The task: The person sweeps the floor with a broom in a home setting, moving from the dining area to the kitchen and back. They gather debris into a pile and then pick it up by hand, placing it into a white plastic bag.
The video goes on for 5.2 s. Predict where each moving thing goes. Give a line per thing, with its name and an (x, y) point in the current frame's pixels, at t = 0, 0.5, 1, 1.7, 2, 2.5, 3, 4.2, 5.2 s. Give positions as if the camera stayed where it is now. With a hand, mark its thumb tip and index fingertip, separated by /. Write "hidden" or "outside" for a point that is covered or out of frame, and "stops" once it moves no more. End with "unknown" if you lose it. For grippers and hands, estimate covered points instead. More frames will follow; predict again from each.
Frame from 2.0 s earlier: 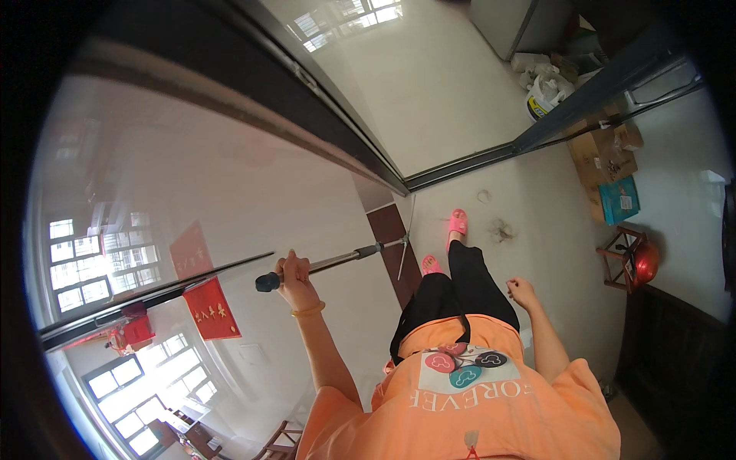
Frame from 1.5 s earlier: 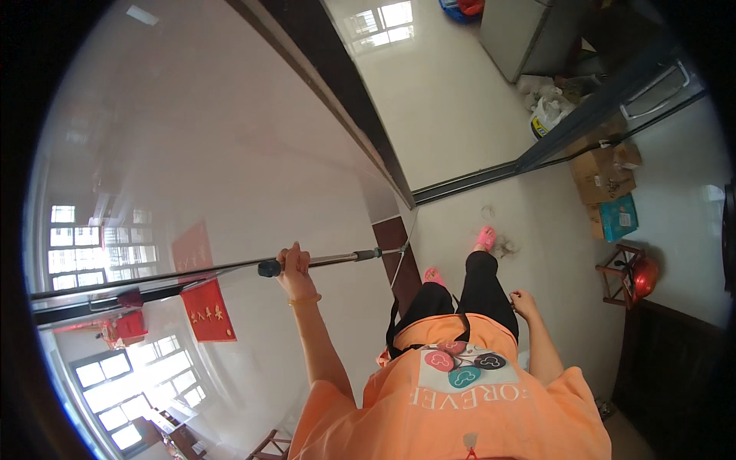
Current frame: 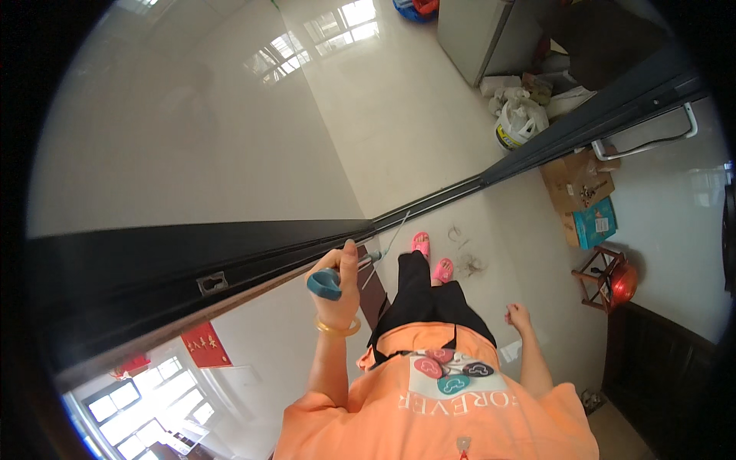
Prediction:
squeegee broom with metal pole and teal grips: (363, 263) (371, 201) (387, 180) (501, 243) (570, 256) (556, 244) (499, 336) (516, 339) (478, 323)
left hand: (347, 245)/(349, 274) (369, 182)/(361, 216) (380, 155)/(368, 190) (554, 277)/(538, 269) (583, 317)/(582, 308) (538, 299)/(545, 294) (459, 255)/(455, 251) (494, 274)/(488, 269) (395, 243)/(391, 240)
right hand: (507, 305)/(505, 308) (498, 305)/(496, 307) (499, 300)/(497, 301) (509, 259)/(495, 262) (543, 261)/(539, 262) (533, 252)/(529, 252) (492, 354)/(496, 350) (513, 355)/(511, 352) (456, 344)/(468, 341)

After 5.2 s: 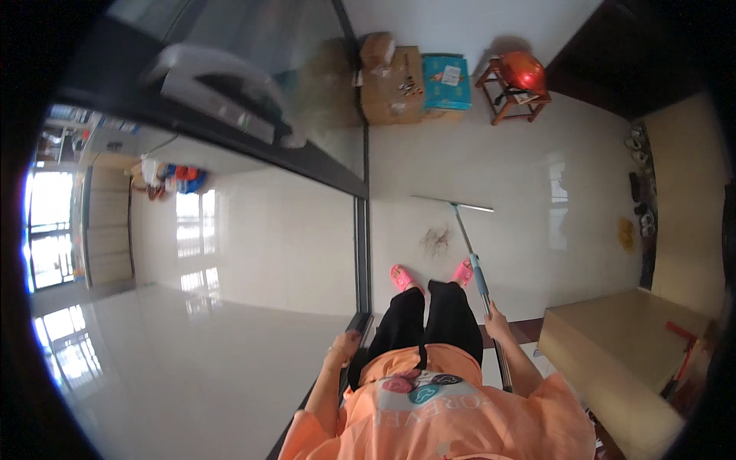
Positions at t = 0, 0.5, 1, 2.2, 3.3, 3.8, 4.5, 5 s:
squeegee broom with metal pole and teal grips: (480, 281) (463, 221) (484, 240) (359, 246) (202, 201) (194, 162) (206, 172) (206, 172)
white plastic bag with yellow and blue print: (299, 136) (299, 136) (299, 136) (299, 136) (299, 136) (299, 136) (297, 106) (244, 131)
left hand: (359, 336)/(358, 334) (360, 333)/(362, 332) (403, 376)/(405, 374) (339, 324)/(338, 328) (181, 184)/(180, 188) (181, 145)/(176, 146) (233, 216)/(230, 214) (271, 162)/(275, 162)
right hand: (486, 314)/(493, 298) (479, 253)/(482, 238) (507, 266)/(504, 248) (383, 259)/(370, 244) (213, 186)/(216, 193) (311, 193)/(314, 197) (330, 134)/(335, 139) (283, 136)/(284, 143)

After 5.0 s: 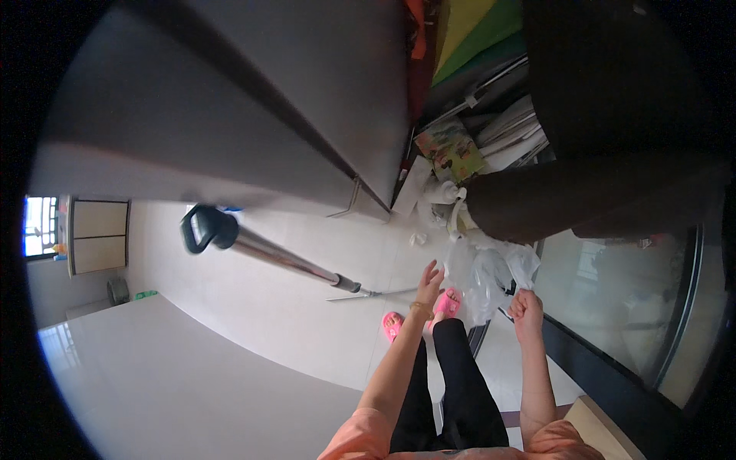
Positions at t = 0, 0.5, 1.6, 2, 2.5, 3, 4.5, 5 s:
white plastic bag with yellow and blue print: (489, 274) (459, 329) (421, 340) (408, 328) (399, 337) (398, 336) (478, 424) (477, 419)
crumpled white tissue: (417, 239) (417, 239) (417, 239) (417, 239) (417, 239) (415, 240) (541, 355) (479, 305)
left hand: (442, 273)/(435, 263) (435, 327)/(440, 321) (435, 359)/(440, 350) (404, 354)/(410, 348) (400, 357)/(407, 360) (406, 354)/(404, 356) (468, 440)/(472, 438) (464, 440)/(465, 437)
right hand: (522, 289)/(527, 306) (477, 345)/(486, 320) (442, 334)/(443, 329) (421, 324)/(419, 310) (435, 317)/(439, 318) (432, 249)/(423, 239) (541, 348)/(540, 342) (482, 299)/(479, 296)

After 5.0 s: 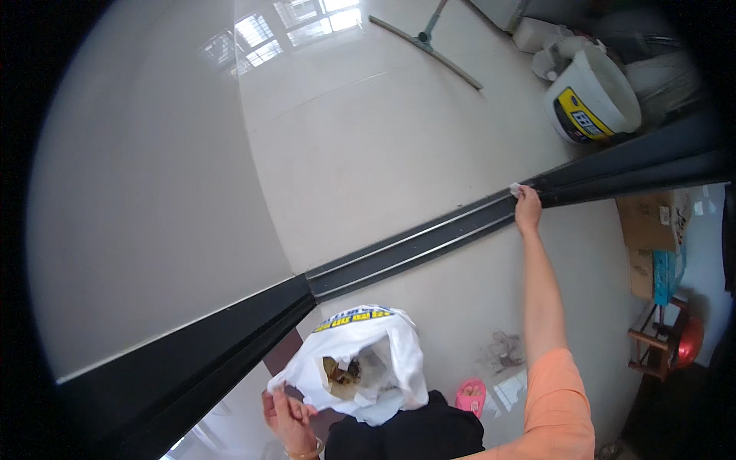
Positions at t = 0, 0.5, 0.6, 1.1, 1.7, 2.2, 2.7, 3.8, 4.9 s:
crumpled white tissue: (516, 190) (472, 207) (451, 216) (381, 247) (466, 207) (515, 194) (407, 236) (394, 243) (519, 199)
left hand: (279, 388)/(287, 382) (281, 405)/(285, 400) (285, 406)/(289, 400) (292, 406)/(298, 401) (293, 412)/(300, 409) (295, 412)/(301, 409) (299, 411)/(307, 405) (306, 425)/(307, 420) (293, 419)/(296, 411)
right hand: (522, 194)/(519, 189) (481, 209)/(478, 204) (461, 218)/(458, 213) (396, 239)/(391, 236) (478, 204)/(473, 200) (515, 195)/(515, 193) (416, 237)/(415, 232) (401, 242)/(403, 239) (520, 201)/(521, 203)

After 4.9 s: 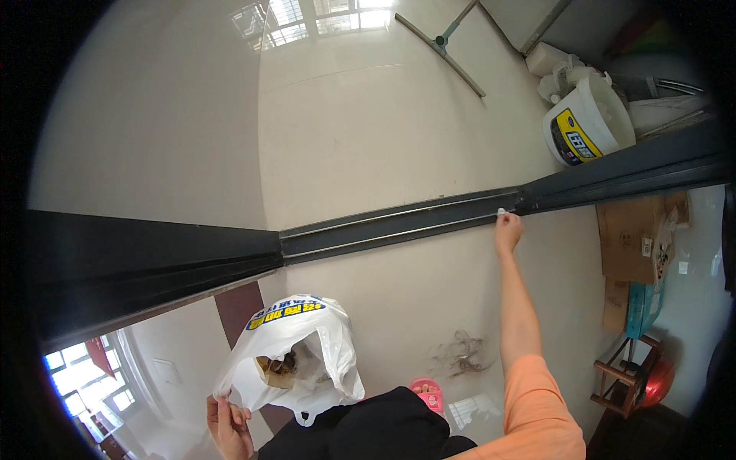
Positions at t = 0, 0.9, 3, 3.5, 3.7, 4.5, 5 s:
white plastic bag with yellow and blue print: (293, 356) (290, 358) (248, 387) (248, 370) (261, 323) (376, 270) (369, 238)
crumpled white tissue: (501, 213) (363, 252) (348, 287) (379, 300) (452, 302) (511, 306) (505, 310)
left hand: (218, 397)/(222, 390) (225, 399)/(231, 394) (238, 443)/(229, 435) (229, 428)/(222, 417) (223, 392)/(218, 377) (295, 267)/(297, 252) (304, 251)/(309, 239)
right hand: (501, 215)/(503, 217) (369, 258)/(369, 255) (362, 283)/(352, 283) (392, 302)/(377, 304) (460, 306)/(447, 306) (508, 318)/(511, 305) (509, 321)/(510, 309)

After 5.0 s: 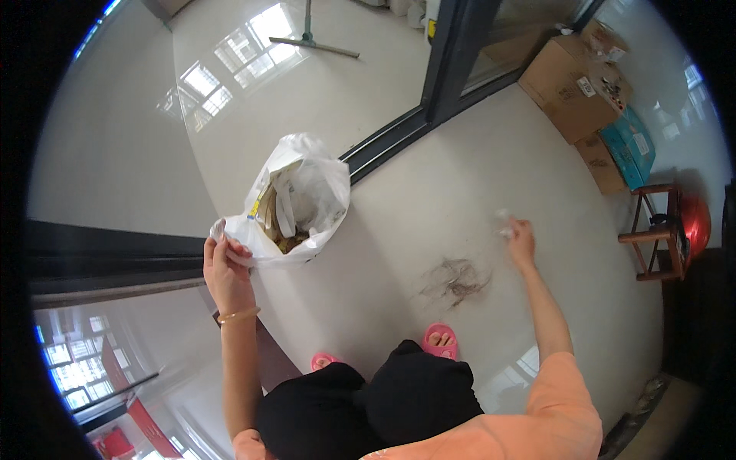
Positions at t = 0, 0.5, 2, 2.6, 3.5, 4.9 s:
white plastic bag with yellow and blue print: (290, 205) (297, 210) stops
crumpled white tissue: (505, 224) (470, 266) (473, 302) (517, 295) (402, 228) (424, 157)
clump of hair and dust: (457, 281) (449, 282) (440, 283) (440, 283) (394, 242) (299, 229)
left hand: (222, 239)/(223, 226) (227, 244)/(229, 234) (251, 260)/(252, 267) (380, 328)/(372, 284) (375, 246)/(378, 227) (298, 226)/(303, 216)
right hand: (515, 234)/(510, 221) (485, 278)/(480, 265) (465, 314)/(476, 299) (510, 302)/(520, 286) (426, 245)/(403, 229) (445, 167)/(434, 143)

